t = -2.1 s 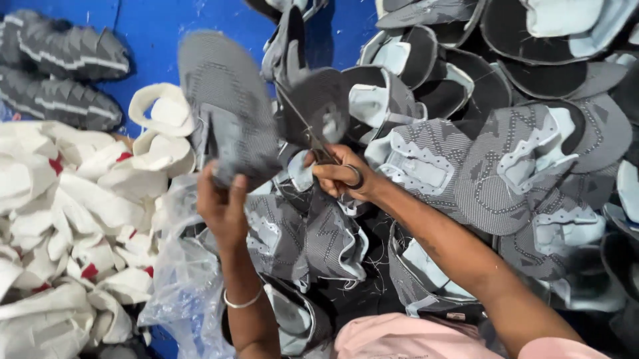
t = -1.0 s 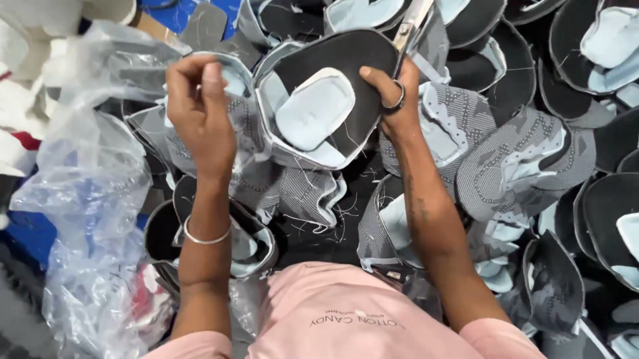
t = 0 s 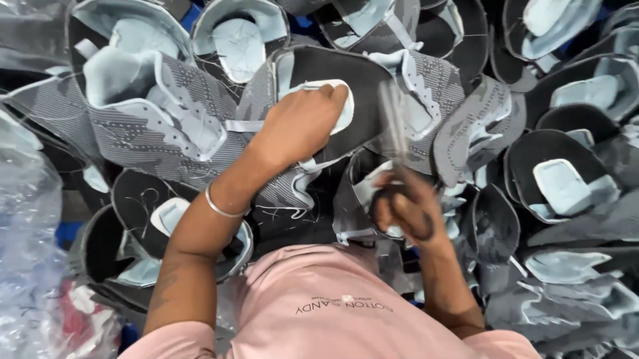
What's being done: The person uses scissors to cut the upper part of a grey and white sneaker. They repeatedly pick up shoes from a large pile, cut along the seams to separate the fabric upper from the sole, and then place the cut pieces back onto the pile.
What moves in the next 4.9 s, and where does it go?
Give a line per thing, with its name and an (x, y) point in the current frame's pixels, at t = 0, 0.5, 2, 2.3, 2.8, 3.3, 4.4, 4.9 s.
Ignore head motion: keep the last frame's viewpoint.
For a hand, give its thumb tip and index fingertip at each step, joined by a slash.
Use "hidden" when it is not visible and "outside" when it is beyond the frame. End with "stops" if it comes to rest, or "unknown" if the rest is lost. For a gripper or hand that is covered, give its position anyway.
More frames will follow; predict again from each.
metal scissors with black handles: (399, 160) (370, 158) (369, 149) (364, 144) (373, 153) (374, 140) (462, 180) (379, 154)
grey knit sneaker upper: (324, 105) (331, 101) (329, 93) (327, 96) (329, 94) (324, 85) (337, 102) (332, 105)
left hand: (322, 116)/(329, 103) (327, 108)/(328, 98) (327, 100)/(326, 96) (332, 100)/(327, 95) (331, 101)/(322, 94) (251, 16)/(235, 1) (346, 130)/(354, 124) (334, 106)/(341, 79)
right hand: (403, 198)/(393, 177) (390, 170)/(359, 180) (396, 159)/(356, 170) (377, 164)/(355, 166) (403, 159)/(362, 174) (379, 163)/(362, 163) (398, 205)/(402, 181) (403, 171)/(370, 181)

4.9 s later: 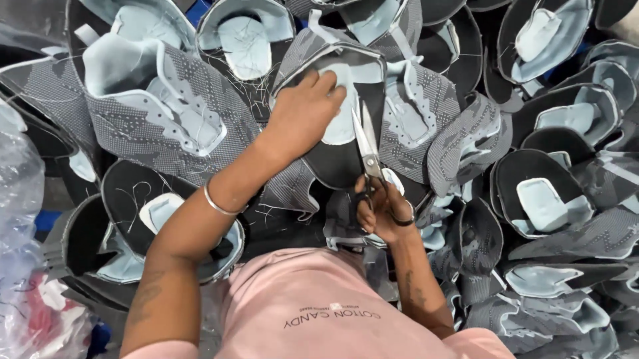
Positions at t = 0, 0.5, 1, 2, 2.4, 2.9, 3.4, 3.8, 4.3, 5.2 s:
metal scissors with black handles: (370, 163) (354, 153) (350, 142) (364, 166) (370, 171) (365, 167) (370, 180) (365, 180) (388, 175) (365, 168)
grey knit sneaker upper: (334, 110) (333, 105) (331, 97) (325, 132) (322, 133) (321, 136) (322, 135) (324, 136) (326, 135) (328, 132)
left hand: (335, 111)/(346, 86) (330, 91)/(322, 83) (327, 93)/(321, 88) (337, 117)/(335, 112) (335, 124)/(336, 116) (335, 114)/(328, 107) (329, 113)/(323, 111) (332, 116)/(325, 112) (330, 102)/(326, 99) (327, 146)/(325, 136)
right hand: (393, 182)/(359, 189) (389, 161)/(342, 179) (365, 160)/(340, 166) (370, 195)/(356, 192) (400, 187)/(365, 200) (402, 179)/(366, 198) (406, 192)/(368, 199) (404, 192)/(367, 214) (390, 205)/(380, 204) (351, 192)/(355, 196)

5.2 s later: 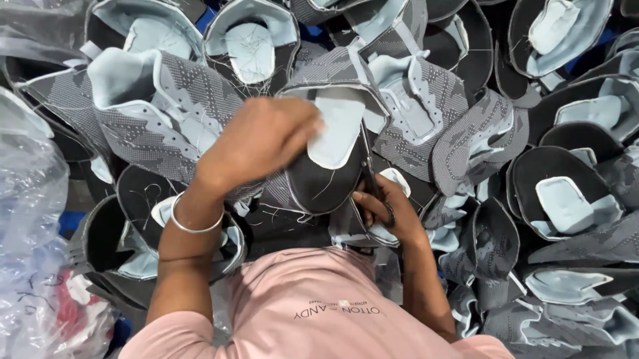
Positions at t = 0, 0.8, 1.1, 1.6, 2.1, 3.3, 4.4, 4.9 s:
metal scissors with black handles: (369, 170) (370, 165) (373, 164) (405, 192) (378, 128) (324, 116) (400, 118) (344, 59)
grey knit sneaker upper: (332, 135) (329, 133) (333, 131) (329, 131) (324, 135) (310, 77) outside outside
left hand: (326, 151)/(325, 141) (301, 78)/(274, 22) (310, 78)/(304, 72) (300, 63)/(298, 67) (307, 76)/(305, 80) (269, 54)/(265, 54) (292, 58)/(287, 23) (251, 23)/outside
right hand: (355, 194)/(361, 198) (354, 190)/(359, 191) (357, 190)/(360, 191) (407, 245)/(392, 217) (395, 146)/(372, 157) (332, 136)/(325, 148) (366, 150)/(375, 129) (322, 77)/(344, 64)

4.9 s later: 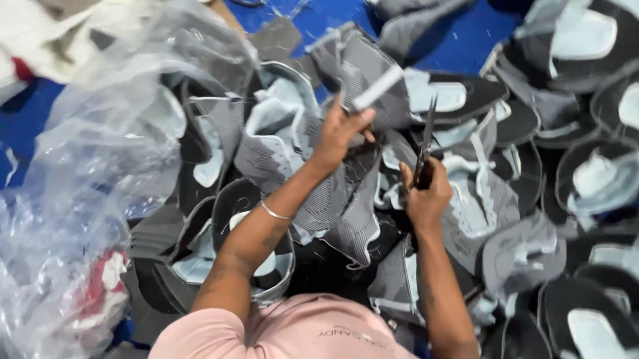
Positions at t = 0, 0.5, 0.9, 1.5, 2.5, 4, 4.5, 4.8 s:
metal scissors with black handles: (423, 155) (418, 158) (428, 162) (476, 159) (494, 169) (410, 246) (464, 236) (468, 204)
grey knit sneaker upper: (361, 80) (391, 101) (388, 95) (408, 97) (425, 152) (420, 184) (423, 180) (417, 197)
left hand: (369, 117)/(368, 97) (376, 143)/(381, 115) (372, 156)/(374, 131) (325, 114)/(338, 110) (364, 136)/(375, 122) (409, 188)/(405, 184) (414, 184)/(410, 180) (413, 210)/(412, 203)
right hand: (402, 164)/(422, 158) (401, 169)/(425, 161) (401, 174)/(434, 164) (433, 169)/(441, 166) (448, 183)/(458, 161) (442, 269)/(386, 263) (442, 250)/(440, 240) (458, 215)/(441, 208)

